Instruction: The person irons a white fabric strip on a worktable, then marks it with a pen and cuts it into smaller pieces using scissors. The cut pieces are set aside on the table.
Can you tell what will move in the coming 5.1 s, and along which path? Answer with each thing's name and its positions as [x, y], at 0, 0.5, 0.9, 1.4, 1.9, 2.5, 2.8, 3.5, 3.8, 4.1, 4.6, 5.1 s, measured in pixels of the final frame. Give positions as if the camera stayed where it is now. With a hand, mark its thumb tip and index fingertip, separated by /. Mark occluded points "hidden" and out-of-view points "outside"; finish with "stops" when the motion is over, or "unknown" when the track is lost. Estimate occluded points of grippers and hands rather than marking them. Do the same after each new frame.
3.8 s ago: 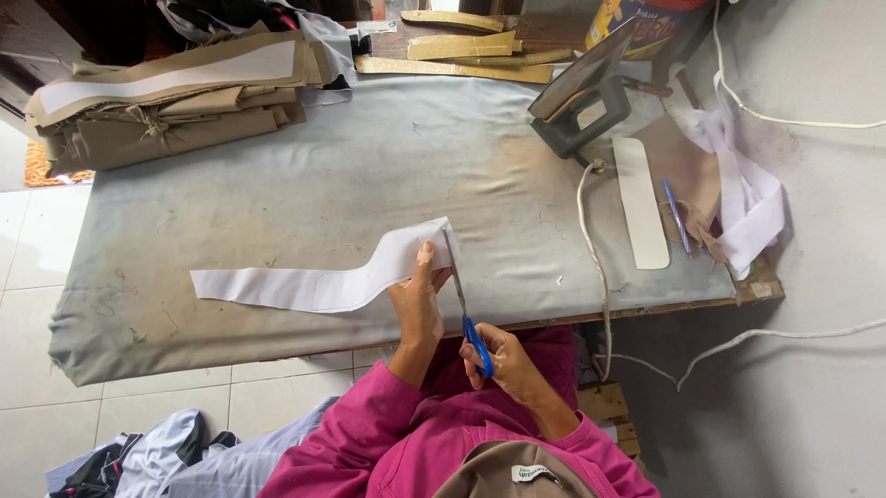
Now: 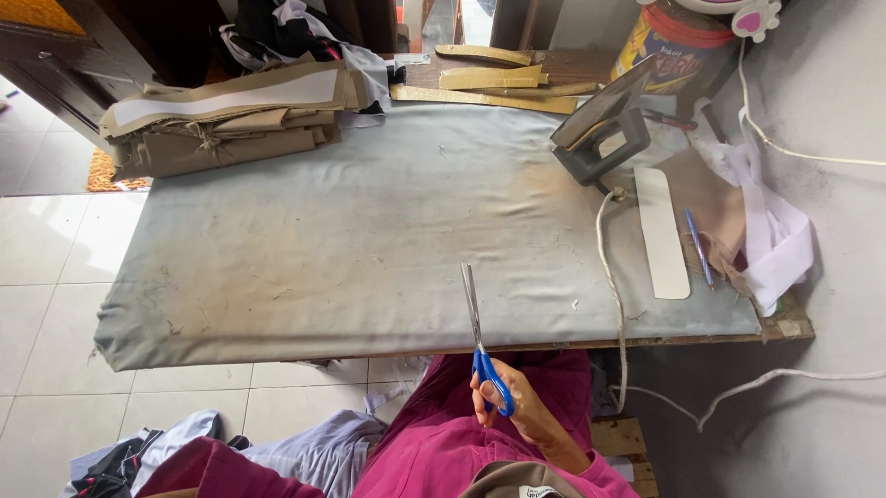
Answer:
white fabric strip: hidden hidden hidden [299, 293] [245, 247] [377, 291] [385, 302] [391, 317] stops
right hand: [479, 384]/[472, 386] [474, 387]/[469, 389] [476, 390]/[470, 392] [480, 403]/[467, 396] [475, 402]/[462, 399] [488, 407]/[476, 400] [493, 397]/[479, 394] [492, 376]/[474, 374] stops

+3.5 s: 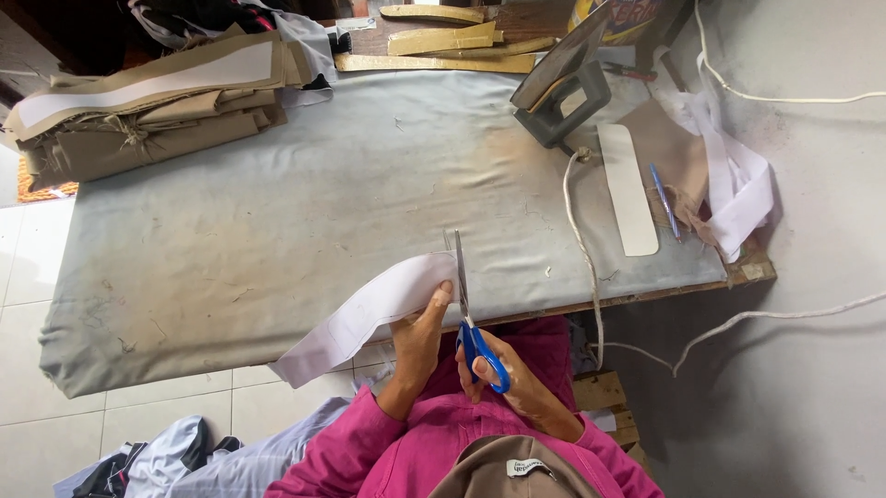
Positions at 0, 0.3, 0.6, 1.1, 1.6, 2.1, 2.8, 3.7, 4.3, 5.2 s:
blue-handled scissors: [467, 320] [468, 319] [468, 318] [470, 320] [473, 321] [474, 325] [476, 330] [479, 341] [479, 346] [479, 335]
white fabric strip: [364, 311] [364, 309] [364, 309] [363, 310] [363, 310] [363, 309] [370, 294] [379, 275] [375, 272] [364, 253]
left hand: [448, 287]/[442, 275] [450, 286]/[441, 272] [450, 285]/[439, 272] [448, 286]/[441, 274] [447, 287]/[440, 273] [443, 290]/[438, 278] [435, 294]/[427, 270] [422, 299]/[421, 264] [414, 292]/[420, 269] [333, 263]/[340, 267]
right hand: [474, 361]/[457, 359] [474, 362]/[458, 359] [471, 363]/[461, 360] [473, 363]/[468, 362] [474, 365]/[471, 365] [477, 367]/[475, 369] [482, 373]/[484, 375] [481, 382]/[488, 384] [482, 388]/[492, 389] [488, 380]/[480, 380]

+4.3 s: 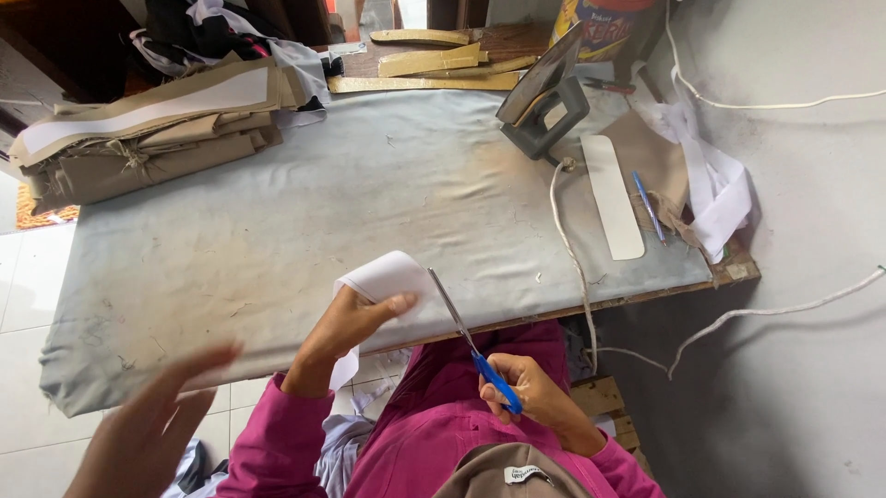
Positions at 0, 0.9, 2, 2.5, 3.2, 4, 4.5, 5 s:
blue-handled scissors: [473, 350] [474, 339] [482, 250] [494, 324] [471, 330] [494, 343] [486, 295] [464, 340]
white fabric strip: [371, 281] [360, 264] [303, 275] [300, 277] [319, 264] [330, 278] [405, 279] [395, 266]
small white fabric scrap: hidden [414, 264] [414, 264] [400, 282] [434, 263] [434, 263] hidden hidden
left hand: [409, 298]/[415, 277] [330, 273]/[337, 278] [297, 328]/[300, 333] [257, 304]/[277, 323] [423, 245]/[451, 230] [245, 201]/[227, 183] [445, 295]/[366, 255] [417, 288]/[380, 231]
right hand: [478, 391]/[488, 392] [483, 382]/[476, 384] [492, 284]/[510, 276] [516, 360]/[516, 347] [484, 358]/[469, 369] [508, 373]/[489, 388] [474, 343]/[468, 335] [477, 386]/[465, 382]

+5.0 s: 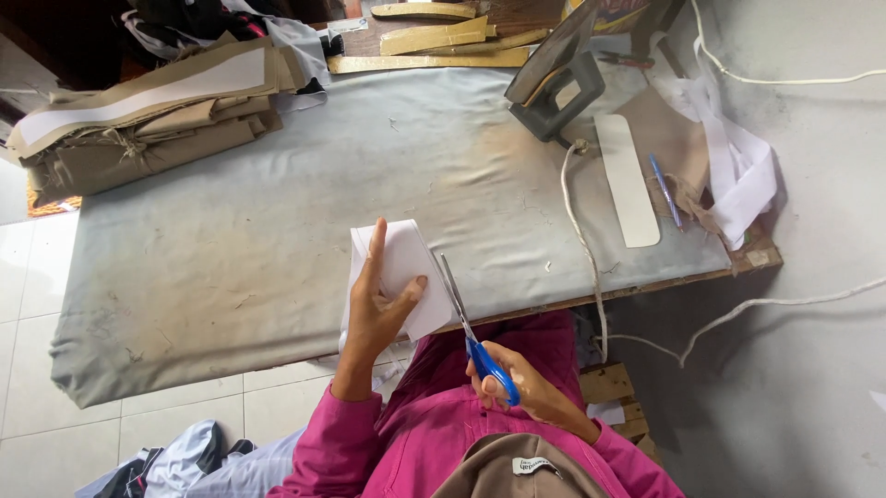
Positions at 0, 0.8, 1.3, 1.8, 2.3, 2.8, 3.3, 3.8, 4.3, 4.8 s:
white fabric strip: [397, 259] [397, 259] [400, 257] [417, 258] [420, 261] [417, 263] [433, 279] [434, 279] [437, 285] [441, 275]
left hand: [419, 282]/[381, 222] [421, 282]/[383, 223] [422, 279]/[386, 219] [439, 284]/[405, 221] [443, 288]/[410, 225] [439, 288]/[408, 228] [446, 303]/[420, 235] [445, 304]/[420, 236] [433, 286]/[417, 242] [449, 302]/[427, 241]

